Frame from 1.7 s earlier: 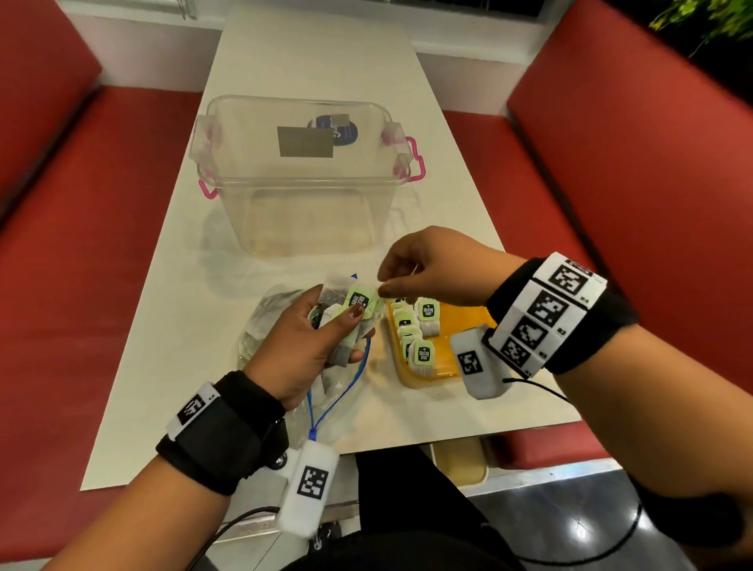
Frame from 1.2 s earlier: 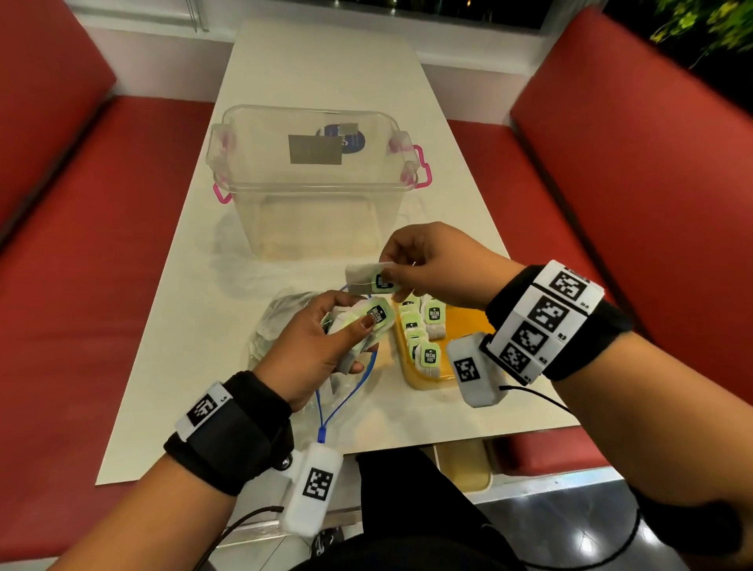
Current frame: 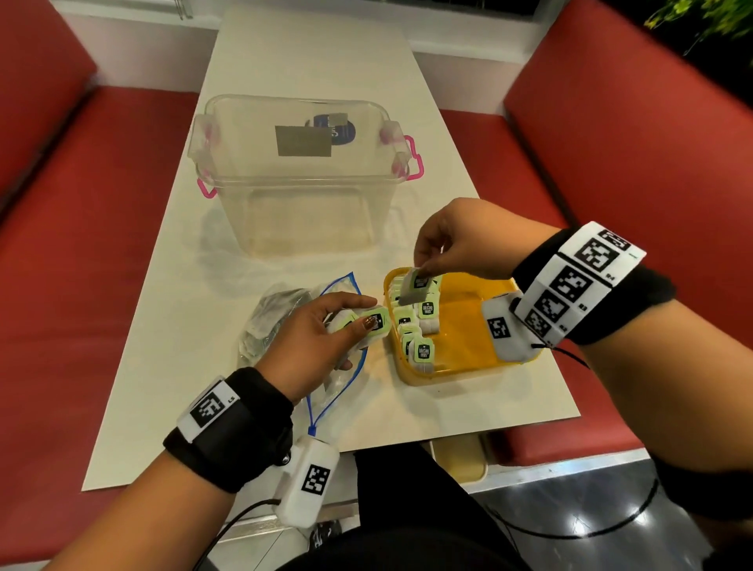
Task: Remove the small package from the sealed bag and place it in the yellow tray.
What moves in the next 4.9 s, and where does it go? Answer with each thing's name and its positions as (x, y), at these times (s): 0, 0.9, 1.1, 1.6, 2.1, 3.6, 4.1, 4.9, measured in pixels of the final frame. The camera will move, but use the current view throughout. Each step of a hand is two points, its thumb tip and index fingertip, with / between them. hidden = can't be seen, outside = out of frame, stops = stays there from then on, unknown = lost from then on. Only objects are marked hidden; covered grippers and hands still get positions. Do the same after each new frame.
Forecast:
bunch of green-tagged tea bags: (353, 326) (348, 323) (346, 316) (350, 318) (345, 318) (369, 299) (372, 308) (377, 323)
green-tagged tea bag: (414, 286) (431, 324) (431, 324) (431, 324) (431, 324) hidden hidden hidden
green-tagged tea bag: (372, 323) (370, 316) (370, 304) (398, 278) (448, 330) (438, 332) (438, 332) hidden
green-tagged tea bag: hidden hidden hidden hidden hidden (387, 294) (426, 287) (442, 355)
left hand: (371, 315)/(377, 301) (366, 308)/(372, 292) (364, 299)/(370, 282) (360, 305)/(365, 285) (354, 306)/(359, 287) (380, 285)/(378, 257) (377, 294)/(386, 282) (405, 327)/(393, 304)
right hand: (419, 270)/(419, 266) (425, 279)/(428, 276) (385, 290)/(396, 290) (410, 261)/(405, 259) (445, 314)/(445, 310) (392, 296)/(402, 277) (444, 282)/(441, 277) (447, 362)/(444, 345)

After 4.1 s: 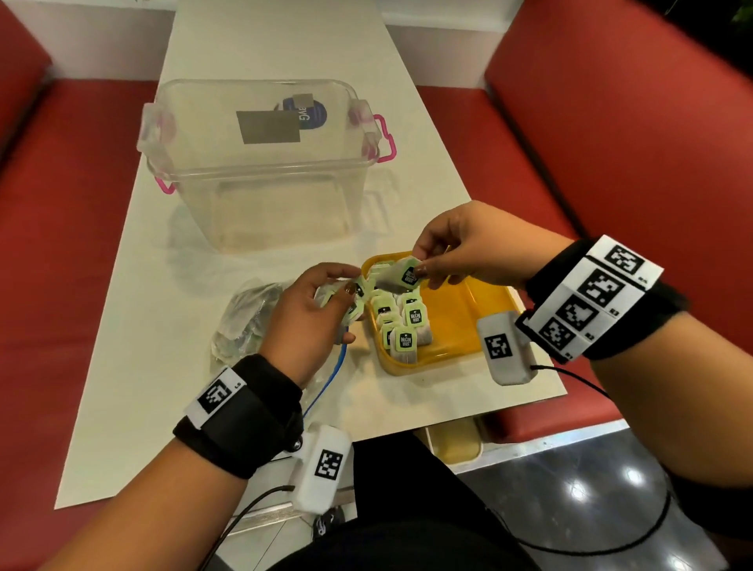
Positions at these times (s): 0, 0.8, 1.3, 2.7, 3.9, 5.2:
bunch of green-tagged tea bags: (346, 300) (354, 315) (355, 315) (341, 310) (355, 320) (349, 309)
green-tagged tea bag: (400, 276) (425, 343) (422, 325) (412, 288) (424, 331) (424, 335)
left hand: (350, 285)/(358, 273) (383, 317)/(370, 294) (383, 318)/(370, 295) (363, 303)/(360, 285) (381, 318)/(368, 297) (368, 290)/(367, 281)
right hand: (418, 268)/(415, 263) (430, 349)/(426, 332) (424, 323)/(430, 314) (425, 273)/(421, 270) (426, 340)/(426, 316) (379, 294)/(385, 292)

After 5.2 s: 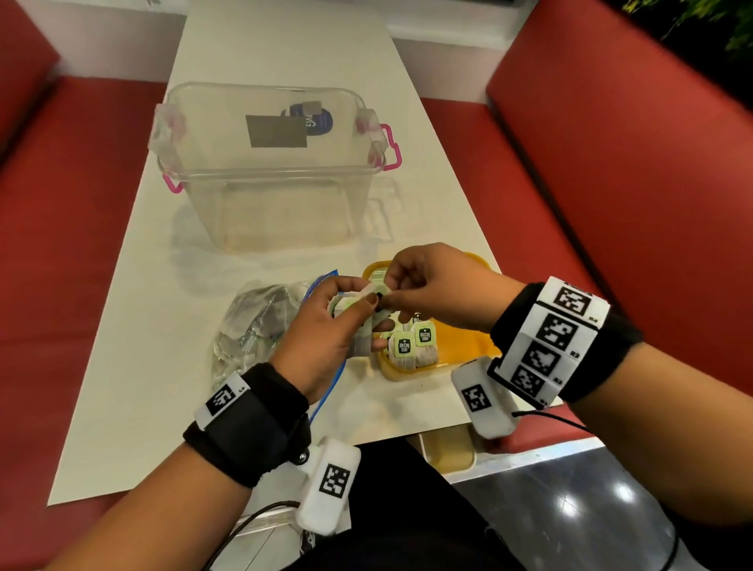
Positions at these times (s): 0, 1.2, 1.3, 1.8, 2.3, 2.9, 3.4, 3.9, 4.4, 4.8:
bunch of green-tagged tea bags: (353, 312) (353, 325) (353, 326) (352, 326) (340, 332) (360, 328) hidden hidden hidden hidden
green-tagged tea bag: (375, 294) (428, 352) (427, 352) (425, 343) (425, 346) (425, 346) (425, 346) hidden hidden hidden
green-tagged tea bag: hidden hidden hidden hidden (342, 320) (364, 313) (403, 290) (433, 348) (427, 347) (425, 344)
left hand: (372, 294)/(372, 286) (384, 326)/(369, 317) (384, 326)/(369, 317) (384, 329)/(367, 319) (316, 259)/(358, 290) (346, 259)/(379, 276) (388, 315)/(386, 307) (386, 325)/(366, 320) stops
right hand: (383, 298)/(389, 296) (432, 354)/(424, 342) (430, 353)/(425, 344) (422, 338)/(422, 304) (389, 294)/(398, 285) (366, 312)/(370, 289) (396, 304)/(397, 293) (431, 355)/(423, 342) (426, 357)/(422, 340) (426, 343)/(431, 313)

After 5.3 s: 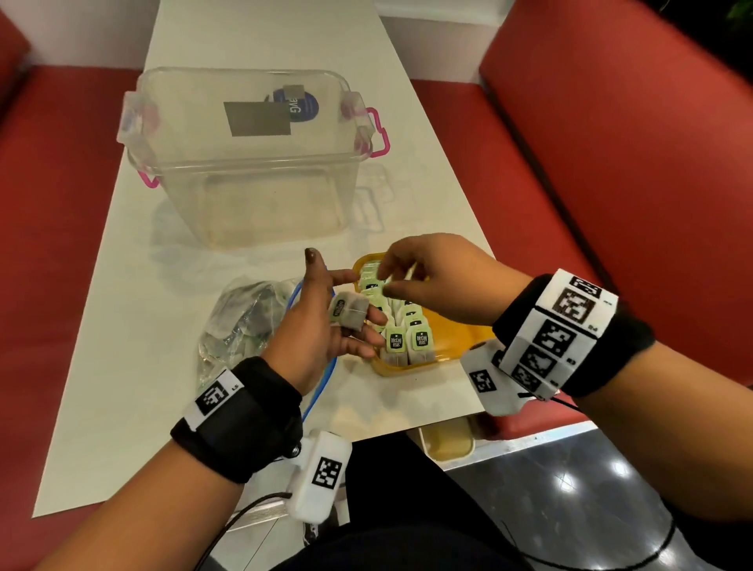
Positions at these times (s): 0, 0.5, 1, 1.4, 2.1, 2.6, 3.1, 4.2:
clear zip bag with blue seal: (252, 326) (252, 326) (252, 326) (252, 326) (252, 326) (252, 326) (272, 337) (216, 356)
green-tagged tea bag: (348, 310) (375, 310) (391, 303) (397, 350) (407, 353) (419, 342) stops
left hand: (312, 250)/(367, 276) (382, 274)/(392, 291) (381, 319)/(380, 309) (374, 321)/(362, 306) (373, 324)/(360, 306) (374, 315)/(363, 302) (284, 369)/(287, 338) (212, 361)/(219, 290)
right hand: (382, 288)/(379, 275) (377, 291)/(380, 289) (391, 295)/(394, 296) (396, 349)/(390, 341) (392, 350)/(390, 335) (411, 309)/(412, 298) (312, 326)/(301, 328) (244, 330)/(236, 310)

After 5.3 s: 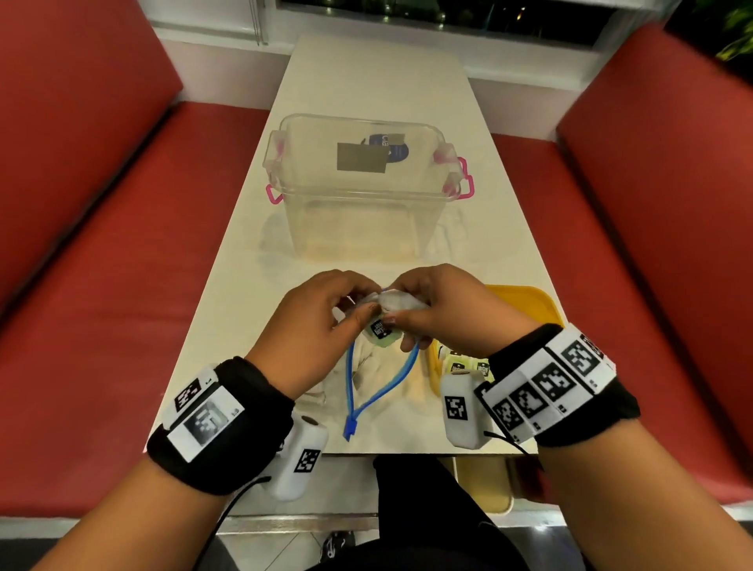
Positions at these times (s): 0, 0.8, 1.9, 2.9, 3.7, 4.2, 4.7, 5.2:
green-tagged tea bag: (398, 301) (401, 298) (466, 272) (489, 307) (502, 303) hidden hidden hidden
green-tagged tea bag: (380, 327) (395, 322) (421, 318) (410, 331) (486, 289) (493, 314) stops
left hand: (372, 302)/(380, 295) (385, 291)/(395, 294) (428, 320)/(419, 303) (412, 331)/(408, 315) (447, 317)/(439, 301) (443, 344)/(432, 317) (445, 344)/(432, 321) (303, 310)/(311, 311)
right hand: (384, 314)/(384, 313) (408, 301)/(398, 292) (485, 259)/(486, 258) (498, 292)/(502, 287) (502, 273)/(499, 271) (506, 297)/(498, 299) (502, 289)/(502, 284) (395, 356)/(400, 356)

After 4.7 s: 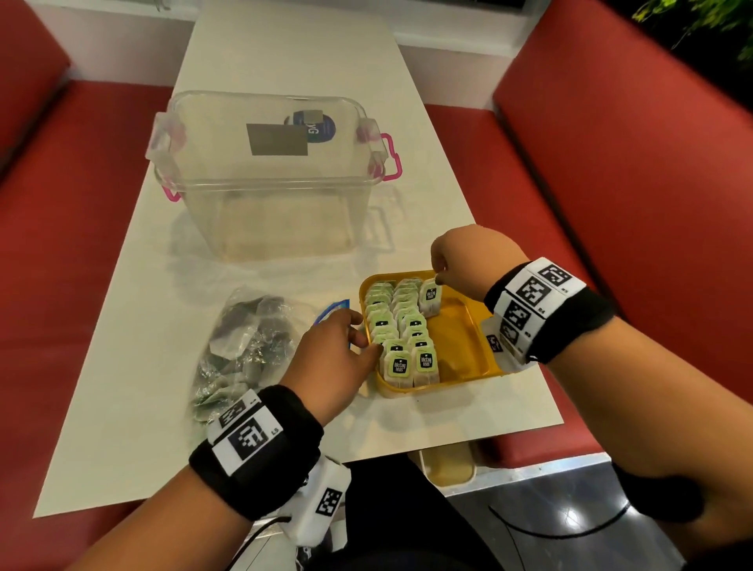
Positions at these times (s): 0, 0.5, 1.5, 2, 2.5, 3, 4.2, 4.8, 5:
small bunch of green-tagged tea bags: hidden hidden hidden hidden (291, 363) (347, 339) (370, 275) (372, 280) (360, 289)
green-tagged tea bag: hidden hidden hidden hidden hidden hidden (413, 274) (412, 278) (431, 277)
left hand: (380, 341)/(366, 317) (209, 327)/(218, 327) (187, 390)/(184, 400) (188, 374)/(190, 382) (154, 373)/(162, 379) (190, 306)/(200, 293) (378, 269)/(385, 270) (386, 284)/(388, 277) (372, 289)/(375, 288)
right hand: (437, 274)/(438, 268) (323, 365)/(330, 363) (248, 386)/(265, 391) (265, 369)/(266, 365) (286, 345)/(309, 355) (351, 333)/(365, 340) (435, 273)/(436, 268) (436, 267)/(432, 265) (448, 264)/(446, 263)

